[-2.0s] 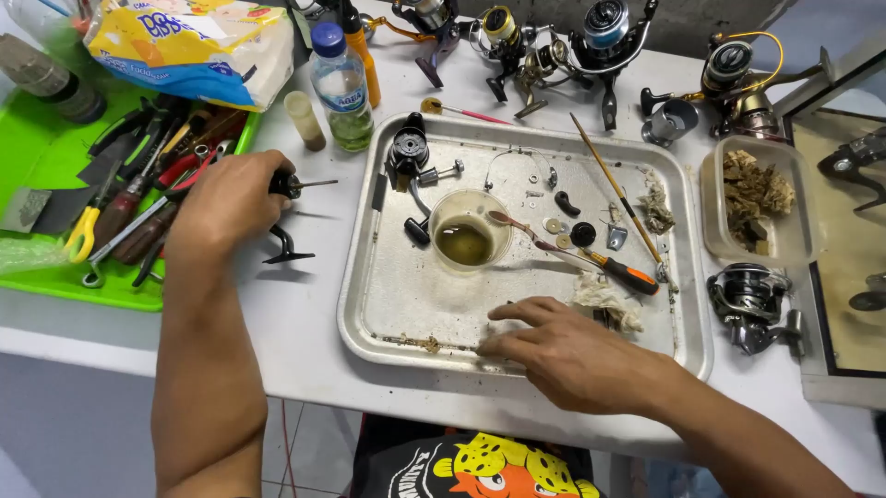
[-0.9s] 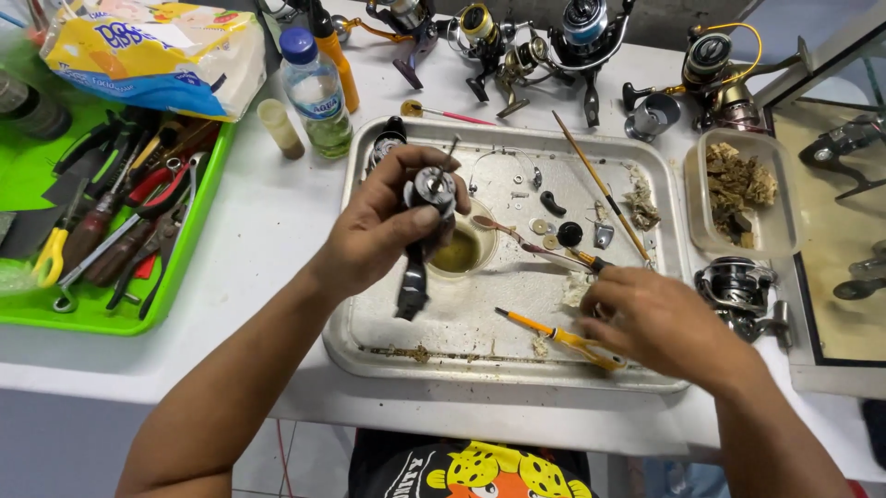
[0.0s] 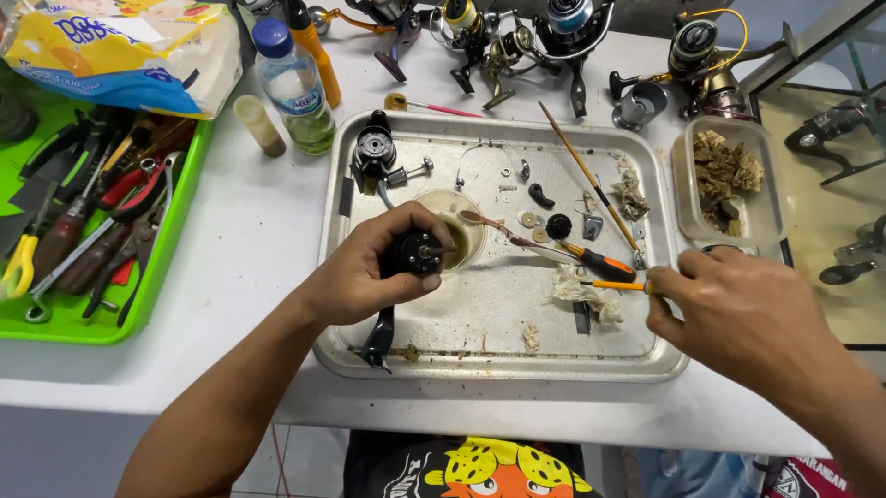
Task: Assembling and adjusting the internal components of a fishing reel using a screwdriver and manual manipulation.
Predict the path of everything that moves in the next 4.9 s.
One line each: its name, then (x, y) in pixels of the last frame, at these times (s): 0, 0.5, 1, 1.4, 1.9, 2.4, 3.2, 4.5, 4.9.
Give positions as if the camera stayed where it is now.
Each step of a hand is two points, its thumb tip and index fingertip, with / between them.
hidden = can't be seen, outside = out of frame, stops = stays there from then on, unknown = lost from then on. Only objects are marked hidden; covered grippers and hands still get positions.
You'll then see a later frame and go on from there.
black fishing reel body: (410, 256) (408, 264) (423, 282) (429, 282) (429, 288) (431, 284) (428, 290) (409, 228) (430, 248)
yellow screwdriver: (644, 288) (653, 284) (658, 241) (548, 268) (546, 274) (546, 274) (525, 276) (568, 210) (537, 225)
left hand: (435, 282)/(444, 249) (435, 290)/(447, 254) (458, 312)/(463, 274) (461, 309)/(470, 271) (463, 314)/(471, 278) (461, 310)/(471, 266) (449, 305)/(455, 273) (396, 209)/(420, 183) (421, 228)/(431, 199)
right hand: (656, 295)/(671, 293) (667, 290)/(696, 298) (670, 258)/(667, 215) (572, 294)/(560, 262) (571, 301)/(552, 267) (568, 296)/(555, 271) (541, 292)/(531, 273) (575, 238)/(570, 226) (529, 258)/(522, 231)

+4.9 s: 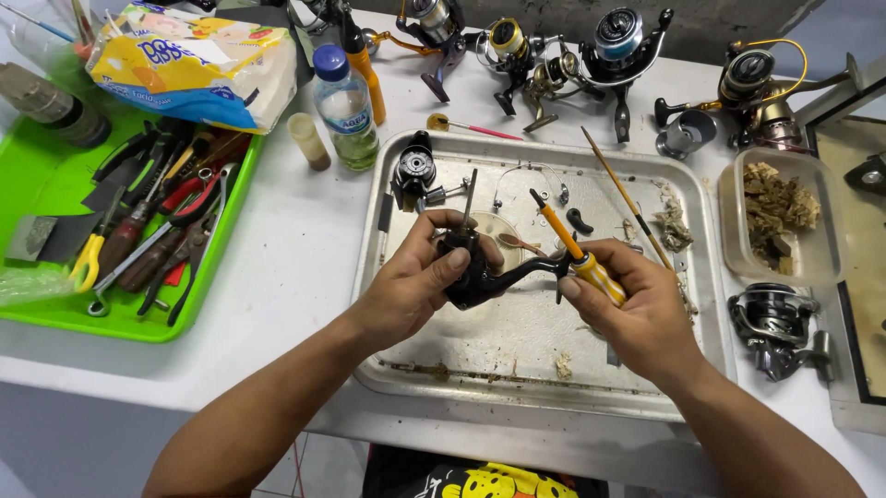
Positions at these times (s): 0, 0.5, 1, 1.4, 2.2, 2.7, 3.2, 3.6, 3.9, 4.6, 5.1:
black fishing reel body: (467, 271) (481, 312) (417, 235) (407, 222) (413, 224) (418, 229) (419, 221) (418, 227) (412, 228) (419, 234) (431, 250)
yellow screwdriver: (579, 257) (584, 241) (546, 284) (528, 297) (534, 290) (537, 293) (542, 281) (537, 278) (538, 280) (537, 287) (534, 302)
silver reel end cover: hidden hidden (438, 263) (430, 245) (439, 244) (441, 251) (442, 245) (441, 248) (435, 250) (443, 256) (456, 271)
left hand: (460, 252)/(470, 223) (460, 278)/(530, 267) (368, 217)/(426, 181) (360, 212)/(409, 195) (407, 229)/(414, 202) (414, 233)/(423, 204) (411, 226)/(422, 196) (409, 229)/(420, 197) (397, 229)/(409, 199) (405, 238)/(416, 205) (424, 257)/(434, 218)
right hand: (566, 288)/(560, 259) (572, 272)/(560, 254) (565, 311)/(551, 275) (544, 323)/(531, 292) (543, 318)/(536, 276) (541, 315)/(532, 270) (559, 316)/(546, 264) (556, 293)/(537, 279) (552, 318)/(555, 240) (557, 289)/(532, 281) (539, 303)/(514, 303)

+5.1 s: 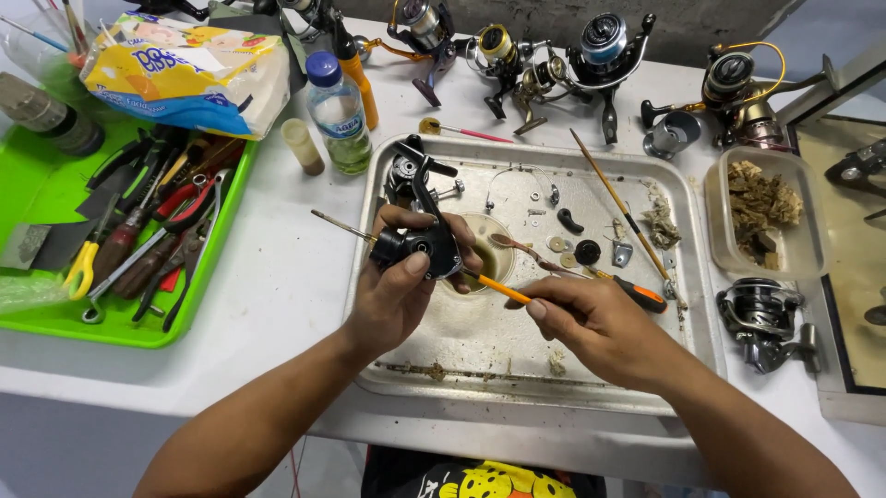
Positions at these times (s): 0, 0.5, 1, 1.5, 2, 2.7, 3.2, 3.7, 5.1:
black fishing reel body: (425, 250) (439, 260) (438, 261) (372, 227) (289, 198) (328, 202) (332, 206) (430, 266) (460, 283)
yellow screwdriver: (527, 300) (526, 305) (561, 306) (505, 324) (392, 351) (424, 365) (405, 345) (499, 301) (532, 300)
silver reel end cover: (450, 271) (468, 279) (467, 280) (402, 244) (330, 216) (362, 219) (366, 225) (462, 282) (487, 302)
left hand: (418, 258)/(427, 219) (438, 278)/(442, 235) (436, 277)/(442, 236) (364, 243)/(368, 197) (286, 214)/(284, 174) (323, 214)/(328, 177) (327, 218)/(332, 181) (411, 281)/(431, 243) (454, 302)/(471, 251)
right hand: (532, 301)/(508, 302) (530, 311)/(515, 306) (545, 314)/(534, 302) (511, 326)/(496, 316) (411, 337)/(417, 343) (424, 372)/(400, 324) (406, 360)/(383, 309) (450, 314)/(454, 262) (495, 312)/(484, 281)

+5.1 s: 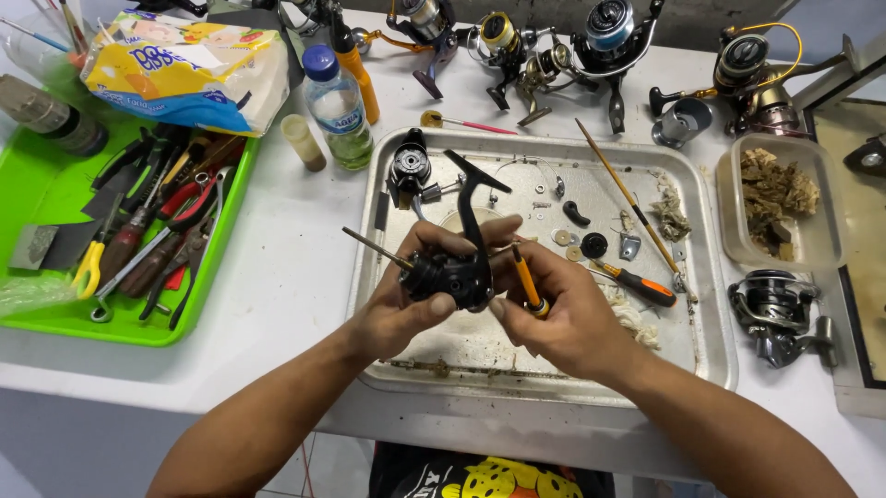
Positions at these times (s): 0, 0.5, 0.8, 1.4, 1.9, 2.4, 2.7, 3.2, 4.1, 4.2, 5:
black fishing reel body: (458, 279) (473, 270) (478, 273) (414, 235) (410, 232) (403, 225) (404, 222) (400, 231) (420, 261) (419, 266) (431, 276)
yellow screwdriver: (533, 296) (533, 301) (532, 302) (560, 292) (575, 269) (712, 172) (680, 170) (663, 199) (530, 300) (528, 300) (536, 312)
silver reel end cover: (486, 299) (501, 289) (507, 290) (516, 273) (530, 258) (669, 186) (652, 184) stops
left hand: (450, 300)/(468, 247) (462, 299)/(492, 235) (479, 307)/(494, 242) (404, 267)/(423, 199) (397, 264)/(416, 198) (388, 256)/(406, 197) (389, 251)/(408, 195) (377, 236)/(416, 206) (426, 297)/(439, 197) (431, 303)/(443, 201) (448, 314)/(464, 221)
right hand: (495, 309)/(484, 276) (491, 301)/(494, 240) (500, 301)/(498, 244) (536, 294)/(501, 242) (550, 275)/(520, 227) (681, 194)/(683, 165) (657, 198)/(663, 177) (651, 219)/(628, 161) (539, 325)/(510, 280) (537, 327)/(510, 280) (543, 336)/(517, 289)

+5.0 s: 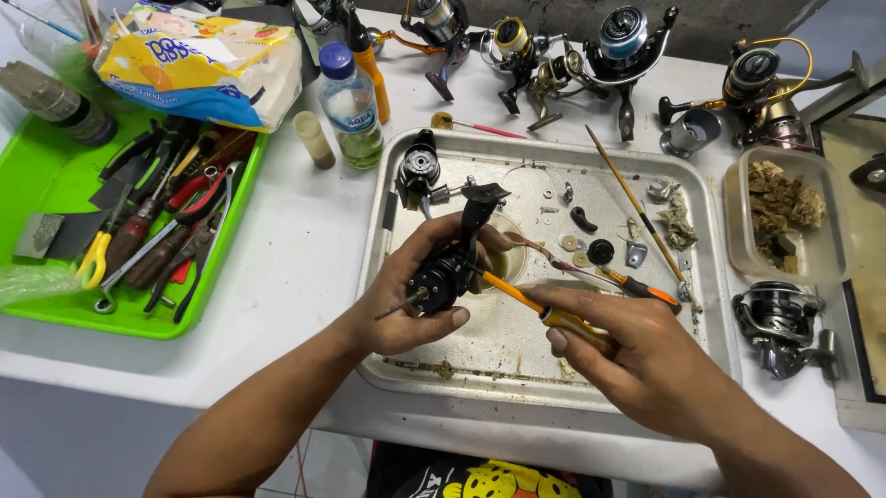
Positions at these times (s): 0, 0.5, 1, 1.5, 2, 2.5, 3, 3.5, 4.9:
black fishing reel body: (446, 274) (444, 281) (443, 280) (440, 278) (433, 255) (442, 259) (445, 260) (441, 260) (414, 239)
yellow screwdriver: (547, 314) (532, 312) (541, 300) (538, 311) (522, 316) (520, 319) (520, 318) (520, 318) (514, 296)
left hand: (462, 313)/(481, 220) (470, 310)/(479, 249) (463, 307)/(476, 249) (460, 307)/(476, 244) (412, 249)/(465, 204) (438, 267)/(477, 212) (444, 264)/(481, 217) (482, 279)/(481, 218) (416, 235)/(443, 192)
right hand: (554, 339)/(528, 291) (534, 338)/(510, 288) (556, 297)/(508, 284) (541, 322)/(509, 295) (527, 329)/(502, 306) (523, 332)/(498, 311) (524, 333)/(500, 309) (541, 324)/(502, 308) (533, 320)/(516, 282)

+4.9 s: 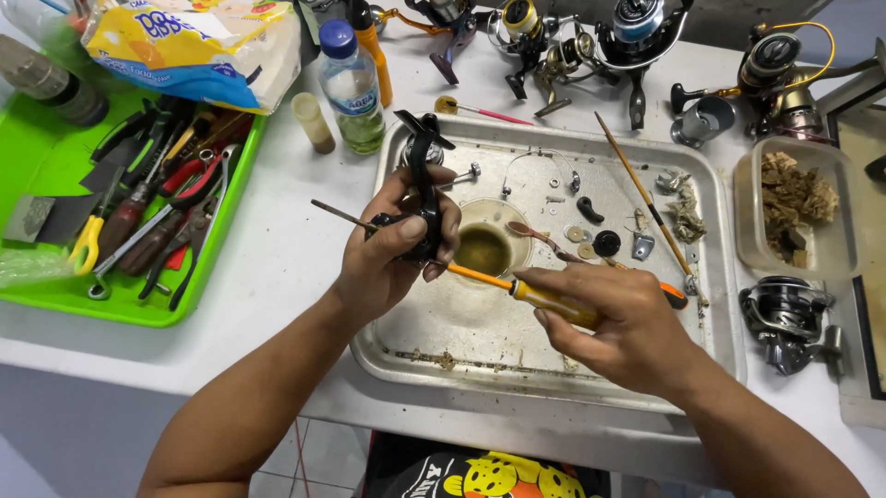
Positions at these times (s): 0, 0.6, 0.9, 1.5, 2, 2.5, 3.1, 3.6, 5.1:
black fishing reel body: (417, 228) (426, 245) (429, 247) (414, 237) (416, 237) (417, 244) (418, 257) (423, 265) (432, 267)
left hand: (419, 225)/(448, 180) (454, 265)/(461, 204) (450, 272)/(464, 209) (444, 259)/(444, 193) (415, 260)/(437, 193) (426, 269)/(446, 191) (438, 286)/(457, 211) (446, 292)/(458, 227) (452, 298)/(470, 233)
right hand: (538, 314)/(521, 274) (530, 315)/(505, 298) (512, 326)/(496, 288) (513, 312)/(490, 298) (541, 303)/(527, 274) (542, 303)/(524, 273) (534, 316)/(509, 272) (536, 320)/(513, 276) (528, 316)/(508, 282)

